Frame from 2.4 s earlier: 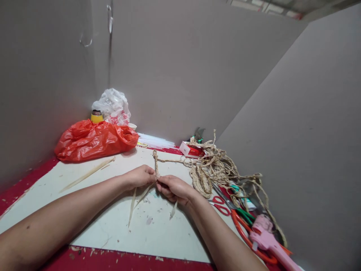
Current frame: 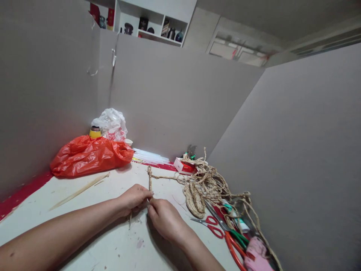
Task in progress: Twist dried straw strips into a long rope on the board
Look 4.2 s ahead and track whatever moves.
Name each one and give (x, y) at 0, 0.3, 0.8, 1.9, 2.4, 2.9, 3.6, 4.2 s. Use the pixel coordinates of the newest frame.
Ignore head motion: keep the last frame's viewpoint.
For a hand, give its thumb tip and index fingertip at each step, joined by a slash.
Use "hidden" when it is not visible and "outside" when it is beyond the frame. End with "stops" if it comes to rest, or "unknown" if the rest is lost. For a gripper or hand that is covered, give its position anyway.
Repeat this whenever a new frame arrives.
wide dried straw strip: (80, 191) (80, 191) (80, 191) (120, 209) (159, 231) (141, 233) (143, 240) (149, 242)
left hand: (153, 196)/(148, 201) (155, 197)/(150, 200) (157, 200)/(153, 205) (132, 184)/(127, 183) (154, 199)/(148, 203) (147, 204)/(145, 210) (149, 195)/(146, 197) (149, 198)/(146, 200)
right hand: (150, 209)/(150, 218) (160, 189)/(161, 199) (151, 195)/(158, 206) (153, 196)/(153, 205) (153, 193)/(158, 201) (150, 192)/(157, 203) (148, 195)/(155, 204) (146, 195)/(152, 206)

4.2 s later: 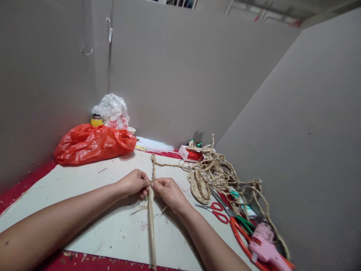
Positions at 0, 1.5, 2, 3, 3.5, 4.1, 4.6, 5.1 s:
wide dried straw strip: (152, 226) (166, 224) (164, 224) hidden hidden hidden hidden hidden
thin dried straw strip: hidden (75, 163) (64, 176) stops
left hand: (152, 185)/(149, 186) (137, 160)/(136, 162) (157, 179)/(159, 181) (158, 180)/(156, 188) (157, 183)/(159, 186) (154, 183)/(156, 183) (157, 188)/(159, 185) (155, 183)/(157, 183)
right hand: (149, 182)/(155, 193) (156, 182)/(163, 189) (157, 180)/(163, 187) (159, 179)/(156, 187) (153, 184)/(163, 192) (152, 181)/(155, 188) (152, 180)/(154, 183) (155, 182)/(156, 185)

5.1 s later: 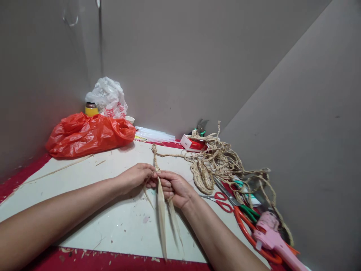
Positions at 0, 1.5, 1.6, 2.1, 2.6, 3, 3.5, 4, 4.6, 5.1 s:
braided straw rope: (156, 163) (152, 164) (152, 164) (151, 167) (149, 165) stops
left hand: (155, 175)/(157, 175) (153, 179)/(151, 184) (151, 179)/(152, 185) (153, 182)/(150, 185) (151, 178)/(144, 179) (151, 181)/(149, 185) (157, 186)/(156, 188) (149, 171)/(150, 175) (151, 180)/(149, 188) (150, 182)/(147, 186)
right hand: (156, 174)/(157, 177) (158, 181)/(162, 190) (159, 181)/(163, 191) (146, 200)/(149, 209) (148, 171)/(151, 185) (151, 176)/(156, 184) (149, 178)/(156, 184) (150, 177)/(152, 181) (151, 182)/(151, 191) (152, 187)/(151, 198)

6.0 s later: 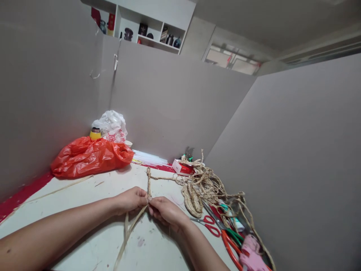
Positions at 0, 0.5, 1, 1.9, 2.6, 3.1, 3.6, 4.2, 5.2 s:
braided straw rope: (149, 187) (149, 186) (148, 187) (149, 187) hidden hidden (146, 194) (151, 189) (152, 186)
thin dried straw strip: (60, 189) (60, 189) (60, 189) (60, 189) (54, 191) (78, 206) (113, 220) (176, 245) (177, 239)
left hand: (153, 203)/(149, 211) (152, 207)/(150, 213) (146, 194)/(146, 197) (150, 201)/(144, 205) unknown
right hand: (147, 198)/(151, 213) (147, 199)/(154, 208) (148, 201)/(148, 205) (155, 205)/(157, 216) (79, 185)/(74, 181) (83, 186)/(90, 181) (123, 156)/(120, 152) (159, 199)/(160, 198) (159, 200)/(156, 201)

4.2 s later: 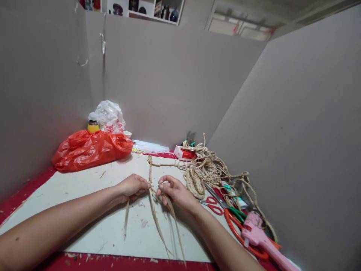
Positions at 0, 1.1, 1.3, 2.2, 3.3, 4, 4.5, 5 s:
thin dried straw strip: (176, 224) (177, 217) (178, 216) (177, 219) (173, 214) (159, 221) hidden hidden
left hand: (153, 186)/(144, 188) (155, 184)/(145, 188) (154, 184)/(146, 189) (154, 184)/(146, 188) (156, 182)/(152, 190) (153, 185)/(149, 192) (152, 186)/(149, 190) (152, 184)/(149, 186)
right hand: (159, 184)/(160, 183) (159, 185)/(156, 186) (157, 185)/(156, 184) (154, 187)/(153, 190) (157, 184)/(152, 195) (148, 189)/(146, 194) (142, 191)/(141, 204) (147, 180)/(148, 189)

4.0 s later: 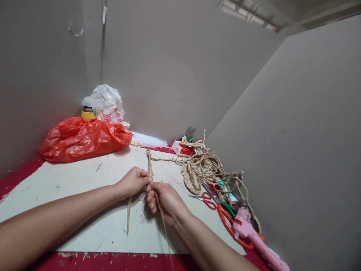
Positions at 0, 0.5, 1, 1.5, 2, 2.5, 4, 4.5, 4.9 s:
left hand: (155, 181)/(150, 188) (153, 182)/(149, 187) (153, 180)/(150, 183) (154, 182)/(151, 180) (152, 181)/(152, 185) (149, 190)/(154, 189) (150, 187)/(148, 192) (155, 188)/(151, 193) (152, 188)/(149, 194)
right hand: (149, 186)/(147, 190) (142, 187)/(141, 200) (149, 176)/(149, 186) (152, 181)/(153, 190) (151, 182)/(150, 188) (149, 184)/(156, 191) (150, 189)/(155, 196) (154, 190)/(152, 197) (159, 191)/(159, 201)

